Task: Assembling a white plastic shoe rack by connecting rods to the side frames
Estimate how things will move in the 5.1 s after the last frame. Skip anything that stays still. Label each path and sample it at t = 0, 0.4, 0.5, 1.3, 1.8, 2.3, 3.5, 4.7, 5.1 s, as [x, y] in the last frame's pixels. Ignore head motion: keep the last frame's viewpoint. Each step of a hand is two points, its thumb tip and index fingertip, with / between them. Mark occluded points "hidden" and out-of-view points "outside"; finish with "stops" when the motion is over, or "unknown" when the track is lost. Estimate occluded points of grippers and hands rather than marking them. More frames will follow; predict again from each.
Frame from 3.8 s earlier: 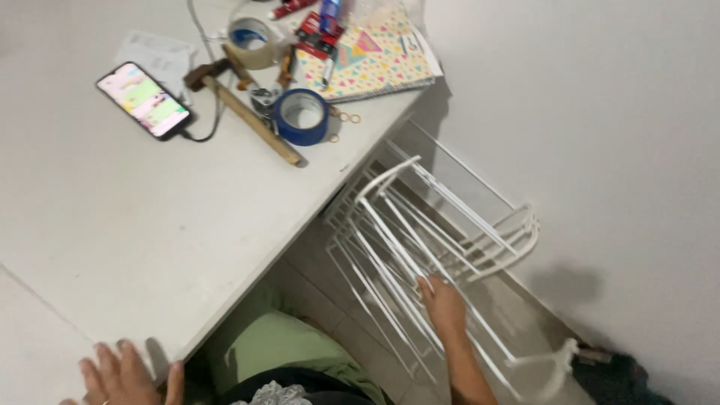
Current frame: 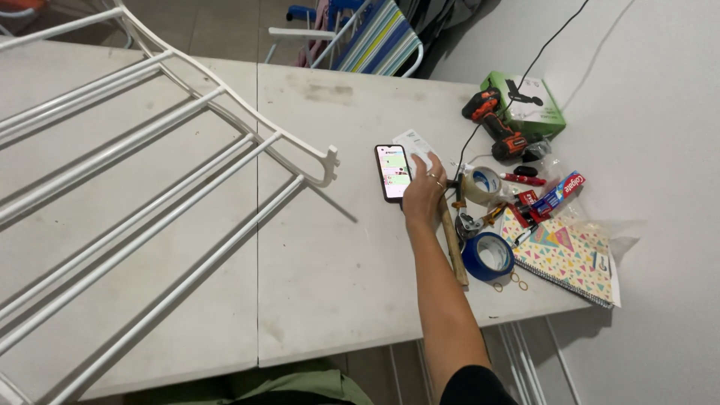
white plastic shoe rack: hidden [104, 176] [97, 163] [48, 207] [67, 206] [60, 198] [71, 189] stops
white rod: hidden [145, 243] [137, 233] [144, 238] [153, 243] [152, 240] [148, 238] [134, 239] [111, 229]
white rod: hidden [184, 290] [185, 273] [185, 279] [211, 269] [207, 271] [194, 274] [195, 278] [189, 278]
white rod: hidden [126, 233] [115, 222] [105, 240] [115, 244] [111, 236] [111, 234] [123, 230] [116, 228]
white rod: hidden [98, 166] [84, 151] [44, 192] [60, 194] [57, 191] [64, 179] [71, 184] [71, 181]
right hand: [419, 174]/[413, 158] [412, 210]/[406, 199] [406, 208]/[404, 197] [418, 217]/[416, 208] [124, 340]/[101, 320] [52, 352]/[42, 348] [76, 373]/[50, 345] [289, 130]/[293, 125] [281, 131]/[298, 132]

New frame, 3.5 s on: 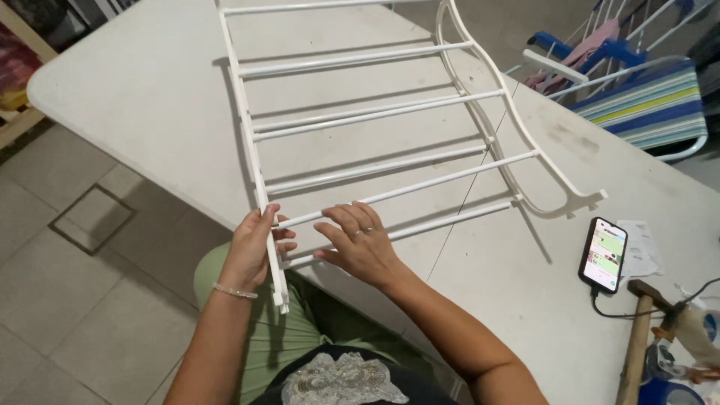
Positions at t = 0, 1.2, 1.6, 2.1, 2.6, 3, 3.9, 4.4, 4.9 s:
white plastic shoe rack: [377, 124] [373, 126] [374, 124] [392, 117] [399, 124] [385, 122] [364, 104] stops
white rod: [407, 189] [396, 190] [392, 177] [363, 176] [549, 240] [583, 267] [514, 219] [556, 239] [556, 239]
white rod: [405, 232] [396, 233] [396, 232] [416, 230] [427, 233] [411, 236] [399, 210] stops
white rod: [377, 169] [377, 168] [376, 165] [405, 155] [412, 169] [392, 169] [368, 150] stops
white rod: [379, 115] [372, 119] [374, 117] [398, 114] [404, 118] [386, 119] [363, 99] stops
left hand: [268, 208]/[275, 208] [376, 195]/[363, 205] [366, 186]/[347, 191] [352, 176]/[337, 179] [357, 221]/[366, 196] [295, 214]/[288, 220] [290, 268]/[271, 244] [288, 261]/[288, 252] [303, 287]/[292, 251]
right hand: [314, 252]/[318, 224] [528, 154]/[536, 152] [520, 152]/[536, 161] [545, 154]/[554, 140] [547, 299]/[554, 292] [578, 282]/[595, 263] [508, 257]/[513, 240] [420, 248]/[420, 233] [380, 244]/[377, 231]

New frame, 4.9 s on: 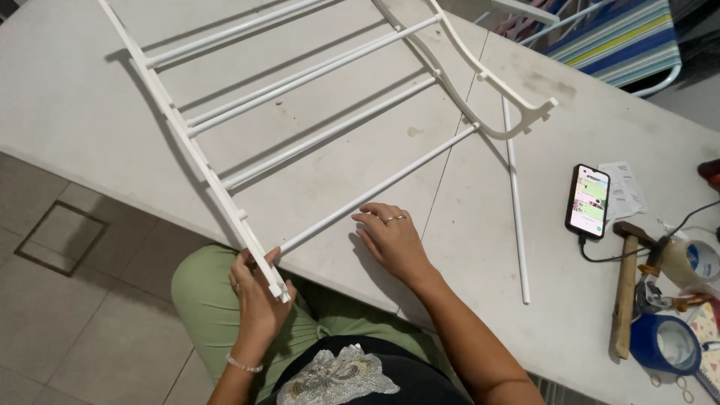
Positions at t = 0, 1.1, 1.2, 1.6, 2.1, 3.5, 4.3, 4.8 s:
white plastic shoe rack: [315, 81] [346, 76] [343, 77] [341, 77] [339, 79] [319, 96] [294, 107] [280, 102]
white rod: [379, 187] [365, 196] [362, 196] [360, 196] [365, 197] [385, 203] [404, 207] [604, 294]
white rod: [331, 133] [325, 140] [322, 141] [320, 140] [325, 141] [335, 151] [320, 162] [303, 156]
white rod: [315, 75] [334, 73] [330, 73] [329, 72] [331, 73] [317, 90] [295, 105] [276, 99]
left hand: [287, 286]/[269, 250] [285, 279]/[269, 253] [281, 281]/[266, 254] [281, 279]/[265, 252] [283, 280]/[269, 252] [300, 326]/[264, 269] [236, 253]/[245, 253] [211, 249]/[225, 248]
right hand: [360, 230]/[356, 218] [590, 246]/[577, 222] [593, 246]/[579, 222] [617, 254]/[610, 230] [605, 231]/[600, 207] [284, 272]/[284, 261] [321, 309]/[346, 299] outside

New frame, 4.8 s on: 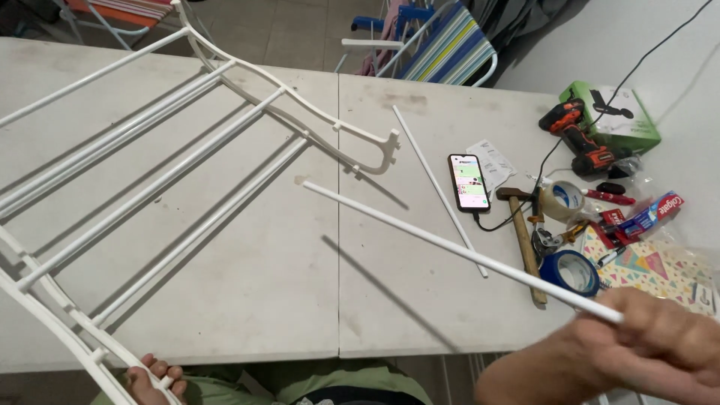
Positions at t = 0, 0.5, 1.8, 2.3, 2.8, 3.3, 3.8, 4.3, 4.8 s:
white plastic shoe rack: [158, 189] [157, 185] [158, 191] [156, 192] [170, 178] [170, 178] [167, 180] [170, 180] [174, 187]
white rod: [440, 191] [440, 191] [440, 191] [413, 181] stops
white rod: [461, 251] [558, 231] [427, 178] [408, 183] [398, 179] stops
white rod: [152, 188] [152, 185] [155, 190] [154, 191] [165, 179] [168, 177] [165, 179] [168, 178] [170, 183]
left hand: [126, 363]/[147, 355] [128, 363]/[142, 361] [133, 373]/[152, 354] [131, 375]/[151, 355] [134, 369]/[156, 348] [124, 379]/[149, 355] [126, 379]/[148, 357] [128, 376]/[149, 356] [157, 362]/[174, 353]
right hand: [683, 346]/[661, 360] outside/[689, 350] [467, 249]/[472, 240] [432, 243]/[436, 232] [464, 213]/[495, 201] [461, 209]/[492, 199] [458, 209]/[489, 198] [459, 208]/[493, 199] [342, 243]/[344, 224]

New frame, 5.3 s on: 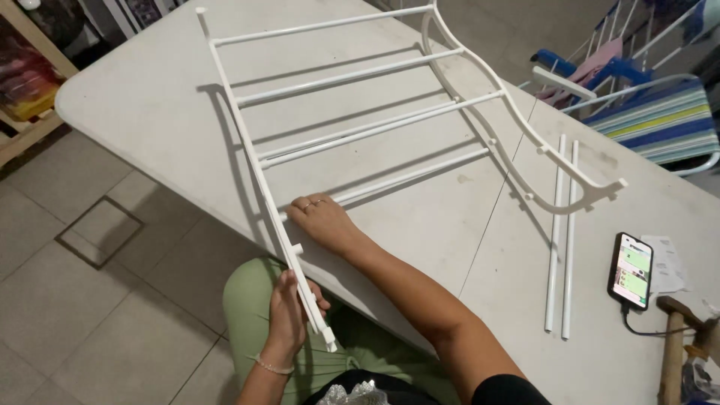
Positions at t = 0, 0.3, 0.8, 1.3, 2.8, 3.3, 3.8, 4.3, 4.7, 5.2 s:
white plastic shoe rack: [380, 129] [369, 140] [357, 136] [342, 135] [343, 132] [344, 131] [376, 132] [372, 124] [376, 125] [360, 119]
white rod: [388, 183] [378, 193] [399, 180] [618, 230] [565, 223] [552, 222] [548, 232] stops
white rod: [382, 129] [371, 139] [362, 136] [348, 136] [350, 132] [350, 131] [377, 134] [381, 133] [385, 137] [378, 138]
left hand: [290, 269]/[308, 284] [281, 273]/[294, 277] [275, 265]/[285, 273] [261, 269]/[279, 269] [268, 261]/[282, 268] [270, 262]/[284, 265] [285, 266]/[294, 277] [255, 155]/[260, 171] [248, 158]/[259, 176] [261, 149]/[233, 151]
right hand: [299, 220]/[287, 208] [280, 229]/[276, 218] [286, 235]/[305, 224] outside [572, 287]/[574, 290] [531, 286]/[550, 280] [376, 212]/[378, 192] [273, 178]/[276, 174] [268, 184]/[280, 175] [354, 160]/[360, 127]

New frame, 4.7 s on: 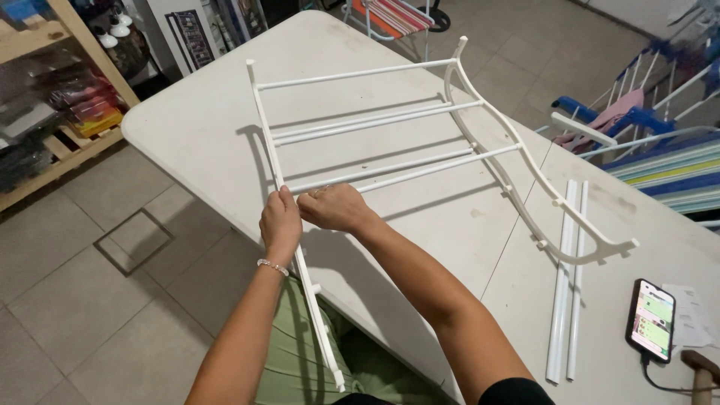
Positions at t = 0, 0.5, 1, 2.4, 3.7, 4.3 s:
white plastic shoe rack: [399, 163] [385, 157] [369, 167] [407, 144] stops
white rod: [407, 175] [401, 176] [375, 181] [373, 137] [427, 191] [427, 191]
left hand: [283, 187]/[290, 204] [296, 180]/[271, 180] [445, 176]/[438, 158] [509, 177]/[507, 146] [382, 213]/[367, 159] [410, 197]/[396, 167]
right hand: [297, 211]/[309, 203] [377, 195]/[385, 165] [510, 157]/[516, 143] [610, 122]/[641, 86] [575, 220]/[610, 184] [548, 203]/[568, 167]

